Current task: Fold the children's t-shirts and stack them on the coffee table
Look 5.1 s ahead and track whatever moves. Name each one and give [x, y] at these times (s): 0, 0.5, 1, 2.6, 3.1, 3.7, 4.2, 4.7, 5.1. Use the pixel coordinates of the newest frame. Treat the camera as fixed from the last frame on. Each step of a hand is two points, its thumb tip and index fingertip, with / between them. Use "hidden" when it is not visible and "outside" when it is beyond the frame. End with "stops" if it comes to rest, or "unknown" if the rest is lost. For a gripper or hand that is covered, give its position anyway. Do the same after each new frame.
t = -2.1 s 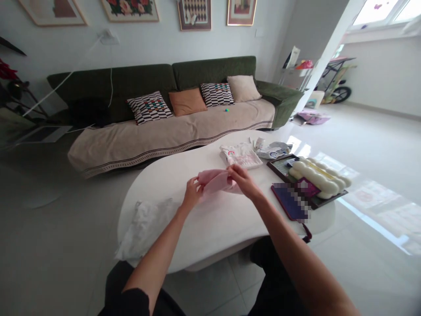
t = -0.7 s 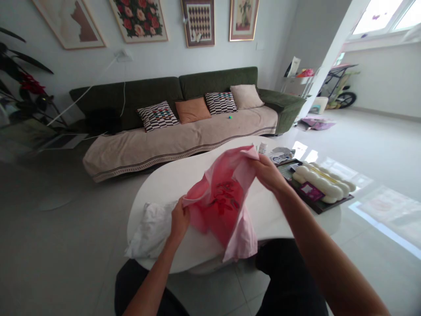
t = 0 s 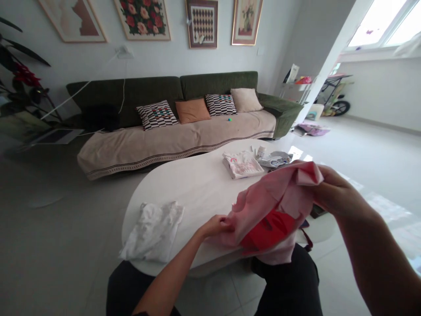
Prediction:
pink t-shirt: [273, 211] [239, 206] [221, 198] [222, 208] [226, 200] [231, 206] [230, 205] [223, 208] [222, 216]
left hand: [233, 228]/[233, 222] [177, 179]/[177, 182] [208, 196]/[208, 185] [173, 188]/[173, 187] [189, 166]/[188, 165] [198, 170]/[197, 167] [196, 174]/[195, 175] [192, 175]/[188, 168] [229, 172]/[228, 172]

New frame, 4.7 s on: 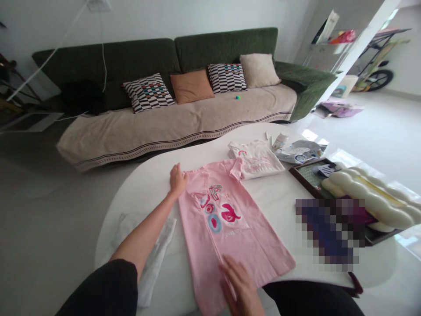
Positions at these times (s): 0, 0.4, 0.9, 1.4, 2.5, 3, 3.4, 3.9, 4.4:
pink t-shirt: [227, 224] [225, 231] [218, 234] [216, 234] [213, 223] [209, 222] [222, 270] [221, 229] [221, 228]
left hand: [186, 175]/[180, 165] [236, 172]/[234, 171] [209, 179]/[208, 177] [192, 185]/[183, 177] [227, 186]/[223, 174] outside/[206, 275] outside [202, 205]/[202, 200] [200, 201]/[197, 192]
right hand: [223, 280]/[218, 264] [275, 242]/[274, 231] [270, 262]/[268, 262] [241, 292]/[232, 273] outside/[231, 294] [252, 292]/[233, 261] outside [239, 208]/[235, 208] [243, 206]/[242, 205]

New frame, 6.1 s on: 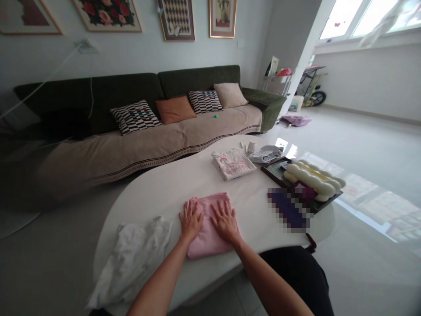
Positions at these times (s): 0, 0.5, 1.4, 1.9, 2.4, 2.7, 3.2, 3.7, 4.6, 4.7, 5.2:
pink t-shirt: [209, 226] [217, 236] [204, 253] [214, 234] [210, 239] [216, 239] [238, 156] [236, 160] stops
white t-shirt: [133, 259] [133, 259] [133, 259] [133, 259] [133, 259] [133, 259] [133, 259] [133, 259] [133, 259] [141, 261] [204, 243]
left hand: [201, 215]/[197, 203] [190, 295]/[190, 275] [208, 280]/[228, 283] [189, 242]/[187, 232] [190, 235]/[190, 231] [197, 244]/[197, 232] [225, 158]/[224, 153] [224, 163]/[221, 160] [148, 259]/[140, 250] [152, 273]/[142, 261] [221, 275]/[215, 254]
right hand: [213, 218]/[214, 205] [215, 302]/[202, 264] [210, 242]/[206, 240] [241, 254]/[240, 251] [233, 228]/[235, 227] [235, 225]/[235, 226] [252, 151]/[252, 152] [249, 155]/[249, 156] [227, 212]/[223, 205] [226, 234]/[221, 223] [221, 242]/[224, 230]

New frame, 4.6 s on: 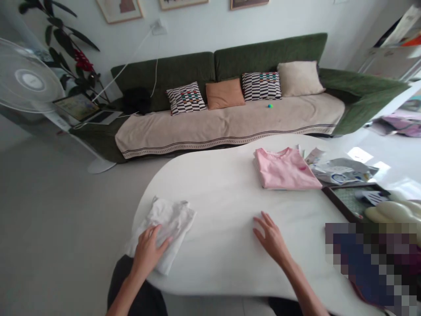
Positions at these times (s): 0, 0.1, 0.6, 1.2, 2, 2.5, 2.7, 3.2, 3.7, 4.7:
white t-shirt: [164, 228] [165, 232] [222, 244] [224, 259] [223, 286] [226, 288] [225, 288] [213, 162] [225, 202] [230, 222]
left hand: [169, 239]/[165, 227] [170, 251]/[164, 236] [235, 298]/[232, 269] [220, 251]/[219, 215] outside outside outside [130, 141]/[123, 143] [190, 299]/[196, 291] [175, 221]/[173, 224]
right hand: [257, 227]/[254, 217] [250, 252]/[247, 236] [243, 260]/[249, 247] outside/[230, 303] outside outside outside [301, 125]/[300, 111] [300, 218]/[288, 211] outside

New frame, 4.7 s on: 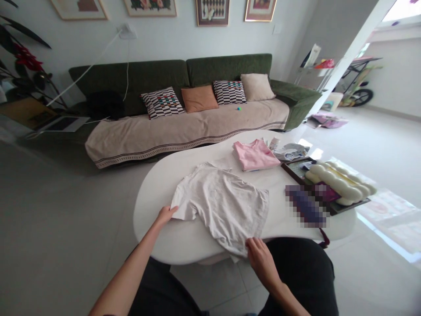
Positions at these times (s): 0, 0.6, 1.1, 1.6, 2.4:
white t-shirt: [222, 202] [218, 210] [219, 211] [218, 223] [217, 159]
left hand: [178, 207]/[176, 210] [174, 229]/[173, 227] [173, 230]/[173, 229] [163, 239]/[164, 233] [156, 135]/[162, 132]
right hand: [252, 249]/[247, 250] [244, 261]/[245, 261] [245, 262]/[244, 262] [273, 269]/[268, 259] [263, 128]/[266, 123]

